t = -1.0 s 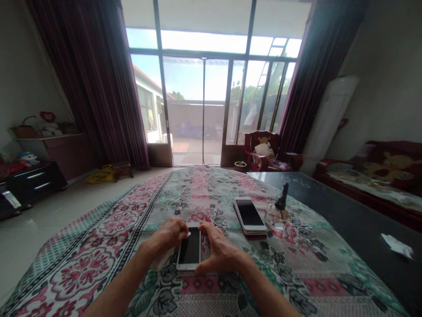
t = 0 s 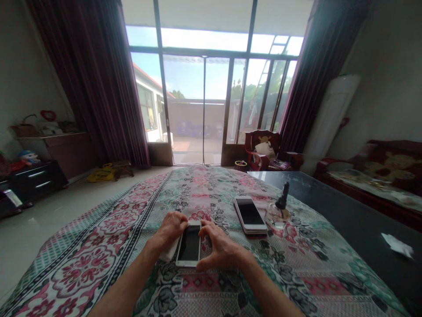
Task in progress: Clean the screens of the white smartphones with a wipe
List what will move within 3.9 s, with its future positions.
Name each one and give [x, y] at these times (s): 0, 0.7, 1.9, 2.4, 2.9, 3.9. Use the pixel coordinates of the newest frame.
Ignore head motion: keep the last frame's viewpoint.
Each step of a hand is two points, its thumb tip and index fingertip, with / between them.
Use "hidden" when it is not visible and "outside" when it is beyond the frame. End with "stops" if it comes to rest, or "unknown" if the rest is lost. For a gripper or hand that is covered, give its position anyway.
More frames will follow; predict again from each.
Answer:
white wipe: [169, 251] [172, 260] [160, 294] [159, 300] [161, 291] [160, 293]
left hand: [186, 224]/[189, 227] [184, 228]/[185, 231] [180, 250]/[179, 255] [180, 253]/[179, 260] [181, 247]/[182, 254] [175, 247]/[178, 250]

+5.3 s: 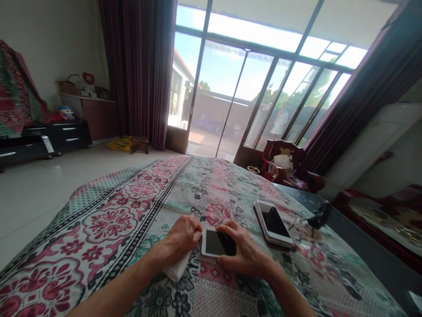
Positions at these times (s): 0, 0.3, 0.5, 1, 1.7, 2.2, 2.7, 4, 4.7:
white smartphone: [220, 243] [220, 243] [219, 242] [220, 242] [221, 242] [222, 241] [226, 233] stops
white wipe: [179, 265] [180, 266] [180, 267] [183, 262] [183, 262] [187, 261] [183, 247] [175, 236] [176, 236]
right hand: [224, 261]/[217, 236] [223, 261]/[217, 235] [222, 260]/[217, 235] [222, 261]/[217, 235] [225, 264]/[217, 234] [228, 259]/[220, 233] [231, 250]/[226, 223] [239, 254]/[227, 224] [231, 258]/[223, 225]

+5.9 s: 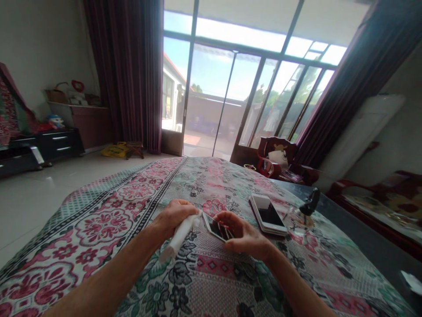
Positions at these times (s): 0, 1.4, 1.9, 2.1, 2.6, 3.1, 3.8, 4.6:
white smartphone: [218, 229] [220, 227] [218, 228] [218, 228] [219, 229] [216, 231] [207, 237] [216, 234]
white wipe: [180, 236] [177, 240] [178, 240] [173, 243] [172, 243] [176, 227] [196, 235] [170, 248]
left hand: [201, 212]/[196, 215] [206, 218]/[200, 221] [204, 217]/[198, 218] [204, 222]/[199, 224] [203, 224]/[199, 224] [195, 201]/[189, 204] [208, 208]/[207, 207] [190, 220]/[191, 216]
right hand: [227, 247]/[219, 220] [226, 245]/[219, 219] [226, 247]/[219, 221] [227, 247]/[219, 221] [226, 248]/[219, 221] [223, 248]/[216, 224] [208, 229]/[204, 216] [234, 250]/[220, 227]

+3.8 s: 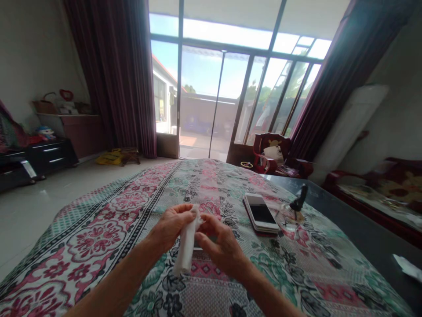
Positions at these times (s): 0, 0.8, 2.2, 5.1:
white smartphone: [198, 242] [209, 237] [205, 235] [257, 213]
white wipe: [187, 241] [160, 257] [171, 268] [168, 242]
stack of white smartphones: [261, 214] [261, 214] [261, 214] [253, 227]
left hand: [198, 214]/[198, 212] [183, 226]/[184, 222] [196, 229]/[196, 237] [252, 212]/[248, 215]
right hand: [198, 234]/[195, 221] [227, 252]/[212, 230] [204, 260]/[211, 221] [255, 233]/[257, 228]

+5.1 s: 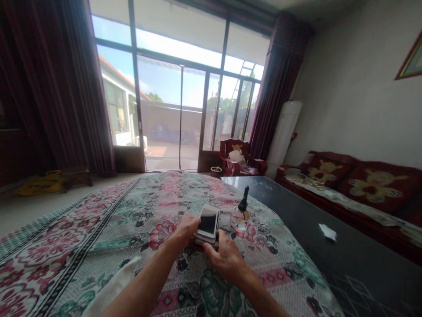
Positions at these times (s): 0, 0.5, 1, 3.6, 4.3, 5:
white smartphone: [208, 223] [205, 226] [201, 230] outside stops
white wipe: [115, 285] [115, 285] [115, 285] [112, 305] [166, 243] [170, 247]
stack of white smartphones: [206, 238] [202, 243] [199, 249] outside stops

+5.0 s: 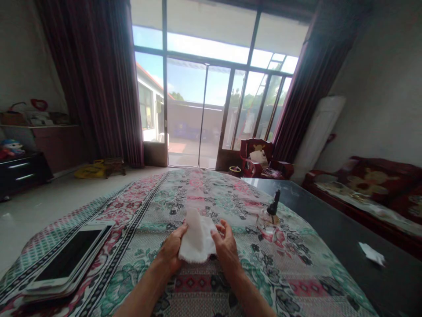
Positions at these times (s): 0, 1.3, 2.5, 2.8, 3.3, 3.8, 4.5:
white wipe: [196, 238] [197, 243] [193, 249] [201, 244] [195, 241] [191, 238] [189, 241]
right hand: [213, 229]/[218, 220] [209, 228]/[203, 232] [200, 217]/[197, 221] [215, 209]/[210, 210] [213, 213]/[213, 209] [207, 218]/[205, 208] [207, 211]/[205, 215]

